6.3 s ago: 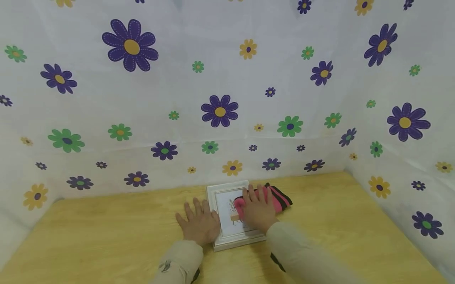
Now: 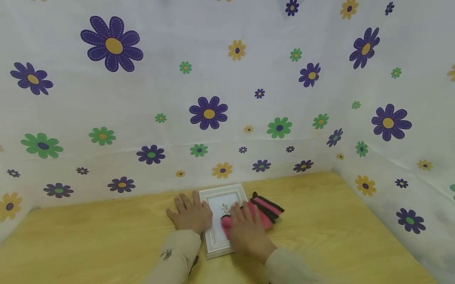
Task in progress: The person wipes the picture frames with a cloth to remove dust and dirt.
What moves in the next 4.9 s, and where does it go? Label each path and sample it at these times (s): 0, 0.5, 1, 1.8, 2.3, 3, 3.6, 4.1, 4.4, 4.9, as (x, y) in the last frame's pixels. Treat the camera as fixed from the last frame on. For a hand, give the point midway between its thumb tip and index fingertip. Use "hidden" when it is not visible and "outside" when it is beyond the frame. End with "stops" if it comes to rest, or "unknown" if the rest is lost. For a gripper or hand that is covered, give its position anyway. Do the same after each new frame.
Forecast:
pink cloth with black trim: hidden (241, 221) (242, 223) (242, 221) (246, 217) (256, 229) (246, 274) (244, 279) stops

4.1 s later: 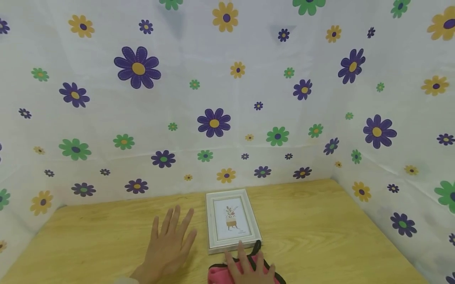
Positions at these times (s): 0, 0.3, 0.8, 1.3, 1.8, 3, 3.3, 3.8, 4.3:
right hand: (214, 259) (231, 215) (250, 191) (252, 195) (254, 194) (250, 195) (244, 196) (240, 197) unknown

